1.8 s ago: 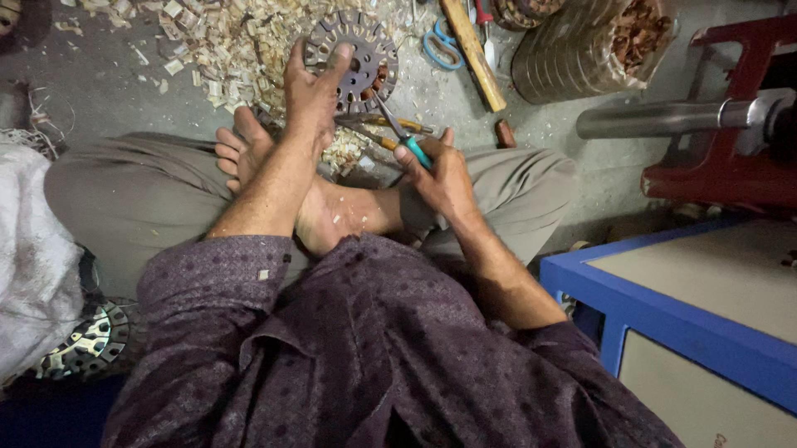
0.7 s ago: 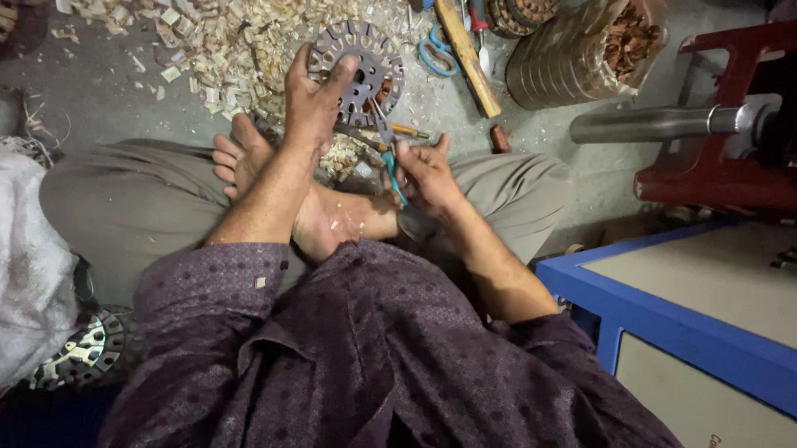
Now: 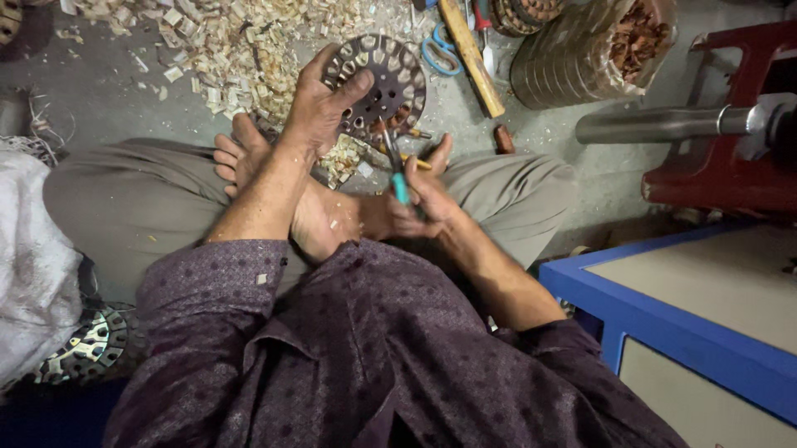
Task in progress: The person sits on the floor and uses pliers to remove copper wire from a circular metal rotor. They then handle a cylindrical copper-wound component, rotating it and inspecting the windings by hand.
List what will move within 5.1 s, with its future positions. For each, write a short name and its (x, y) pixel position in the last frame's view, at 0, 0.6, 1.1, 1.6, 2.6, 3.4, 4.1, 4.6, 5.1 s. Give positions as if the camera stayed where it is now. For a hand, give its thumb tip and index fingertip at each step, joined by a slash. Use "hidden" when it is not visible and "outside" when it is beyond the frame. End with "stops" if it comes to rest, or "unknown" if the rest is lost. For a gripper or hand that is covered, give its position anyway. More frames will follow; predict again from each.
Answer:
slotted circular metal rotor: (375, 86) (351, 63) (342, 63) (339, 68) (329, 61) (345, 66) (358, 71) (374, 71) (358, 81)
teal-handled pliers: (397, 174) (492, 121) (490, 120) (464, 130) (608, 105) (406, 141) (392, 143) (397, 168) (524, 133)
small copper wire bundle: (379, 126) (528, 63) hidden hidden hidden hidden hidden hidden hidden
small copper wire bundle: (394, 121) (377, 102) (365, 88) (360, 95) (349, 90) (362, 98) (372, 106) (381, 118) hidden
small copper wire bundle: (403, 112) (381, 76) (373, 79) (368, 84) (357, 79) (372, 88) (384, 99) (396, 102) (380, 108)
left hand: (362, 80)/(345, 42) (346, 54)/(304, 37) (348, 63)/(320, 32) (346, 62)/(320, 41) (334, 61)/(298, 41) (344, 59)/(317, 42) (361, 70)/(343, 47) (359, 61)/(352, 48) (369, 59)/(316, 37)
right hand: (417, 156)/(414, 200) (484, 142)/(472, 152) (493, 132)/(473, 139) (455, 146)/(462, 149) (585, 111)/(589, 123) (405, 159)/(413, 167) (398, 147)/(397, 175) (413, 171)/(404, 207) (530, 148)/(515, 159)

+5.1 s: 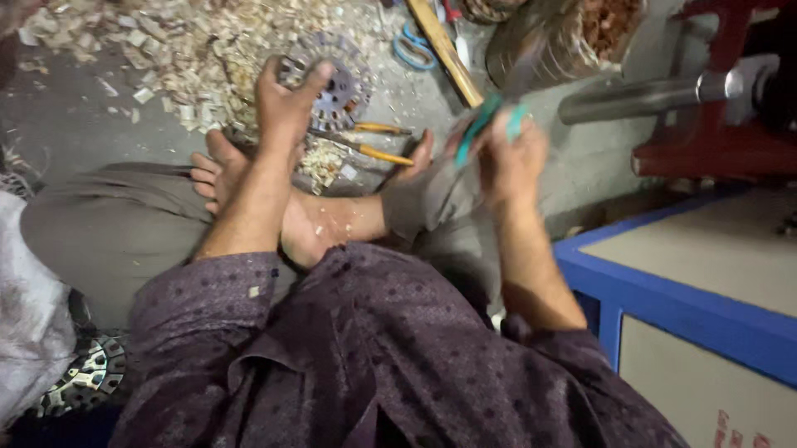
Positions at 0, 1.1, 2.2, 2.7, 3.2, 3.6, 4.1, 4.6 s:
slotted circular metal rotor: (325, 81) (307, 62) (321, 68) (293, 59) (254, 48) (297, 68) (316, 67) (314, 77)
teal-handled pliers: (494, 115) (375, 132) (365, 132) (377, 155) (473, 53) (402, 108) (410, 114) (410, 114)
small copper wire bundle: (351, 106) (328, 94) (337, 99) (359, 116) hidden hidden hidden hidden
left hand: (331, 57)/(278, 40) (305, 58)/(287, 48) (318, 60)/(301, 42) (292, 57)/(247, 67) (250, 47)/(242, 53) (306, 75)/(285, 65) (320, 89)/(305, 58) (303, 72)/(301, 60)
right hand: (501, 130)/(490, 143) (374, 152)/(380, 159) (364, 136)/(369, 159) (382, 169)/(382, 183) (495, 45)/(473, 53) (404, 120)/(415, 115) (324, 73)/(320, 59) (327, 77)/(326, 65)

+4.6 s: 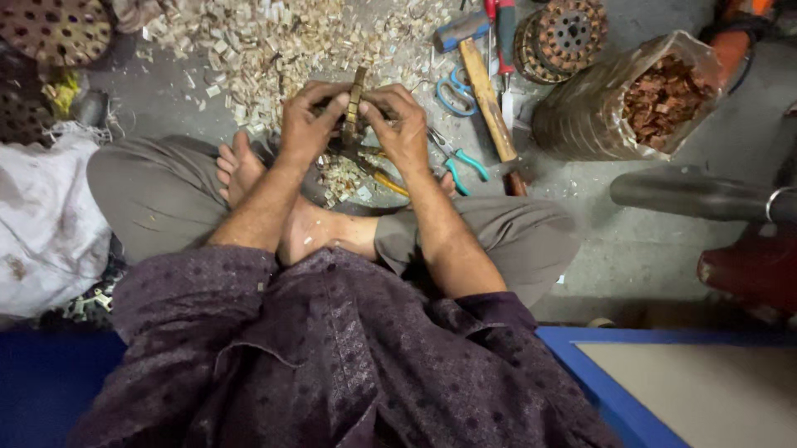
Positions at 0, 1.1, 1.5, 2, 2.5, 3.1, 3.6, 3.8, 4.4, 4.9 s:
left hand: (345, 99)/(347, 88) (346, 108)/(345, 89) (353, 111)/(353, 97) (327, 99)/(328, 90) (346, 102)/(346, 90) (345, 101)/(343, 96) (351, 106)/(350, 97) (342, 97)/(336, 93) (351, 103)/(352, 93) (332, 93)/(326, 93)
right hand: (363, 108)/(365, 96) (366, 114)/(369, 102) (374, 108)/(377, 103) (370, 111)/(370, 101) (367, 114)/(366, 99) (368, 109)/(370, 103) (368, 115)/(371, 108) (368, 111)/(370, 103) (370, 109)/(370, 100) (356, 125)/(363, 96)

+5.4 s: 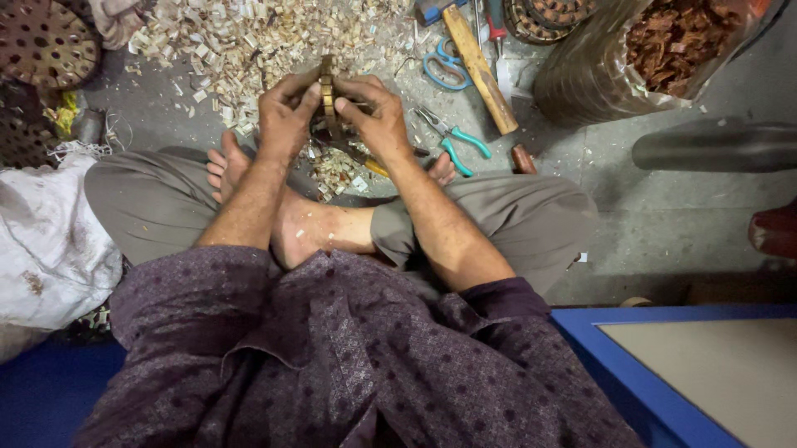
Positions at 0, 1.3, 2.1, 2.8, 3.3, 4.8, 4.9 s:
left hand: (320, 87)/(319, 70) (307, 83)/(305, 76) (317, 91)/(317, 83) (321, 91)/(321, 76) (329, 97)/(331, 86) (305, 87)/(312, 76) (318, 93)/(320, 74)
right hand: (340, 105)/(339, 84) (344, 101)/(350, 83) (338, 106)/(336, 87) (343, 100)/(344, 88) (350, 96)/(352, 94) (350, 92)/(351, 86) (350, 92)/(351, 87)

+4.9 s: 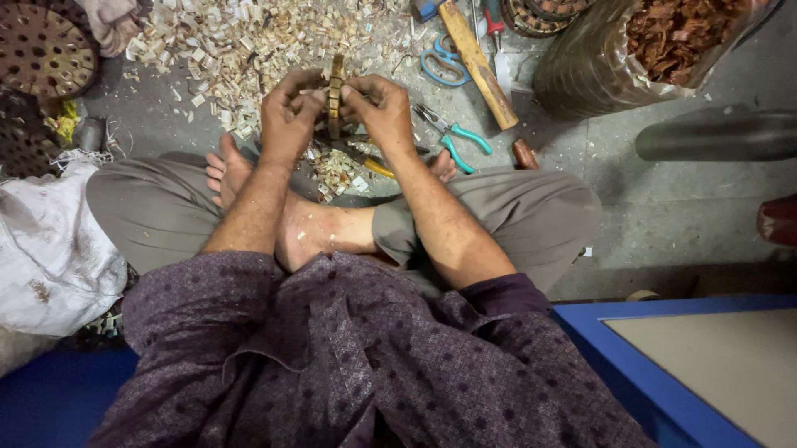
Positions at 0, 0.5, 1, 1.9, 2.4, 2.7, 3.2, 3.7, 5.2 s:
left hand: (312, 94)/(314, 74) (319, 97)/(317, 85) (323, 91)/(321, 66) (298, 80)/(296, 69) (327, 99)/(324, 80) (319, 95)/(319, 86) (317, 93)/(315, 78) (324, 92)/(322, 77) (308, 85)/(303, 82)
right hand: (345, 91)/(346, 86) (341, 99)/(341, 86) (341, 89)/(344, 80) (345, 94)/(346, 82) (345, 95)/(348, 89) (348, 108)/(342, 93) (340, 92)/(342, 79) (346, 95)/(342, 82) (341, 102)/(344, 87)

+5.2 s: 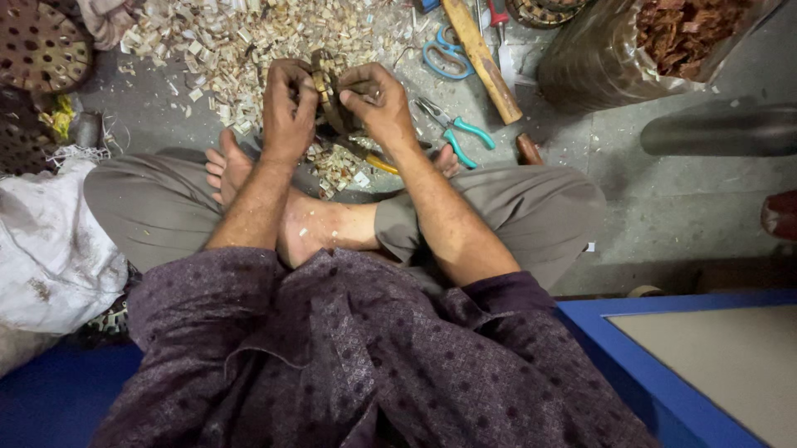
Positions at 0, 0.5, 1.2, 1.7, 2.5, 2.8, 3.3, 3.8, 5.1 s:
left hand: (308, 82)/(302, 79) (313, 82)/(308, 76) (311, 78)/(308, 72) (329, 90)/(329, 77) (320, 80)/(319, 75) (298, 75)/(300, 71) (324, 90)/(324, 82) (321, 85)/(323, 65) (325, 88)/(326, 71)
right hand: (341, 99)/(344, 83) (337, 96)/(340, 91) (335, 104)/(352, 75) (351, 85)/(354, 82) (351, 106)/(345, 81) (351, 105)/(347, 90) (351, 108)/(349, 89) (346, 99)/(343, 82) (347, 87)/(349, 76)

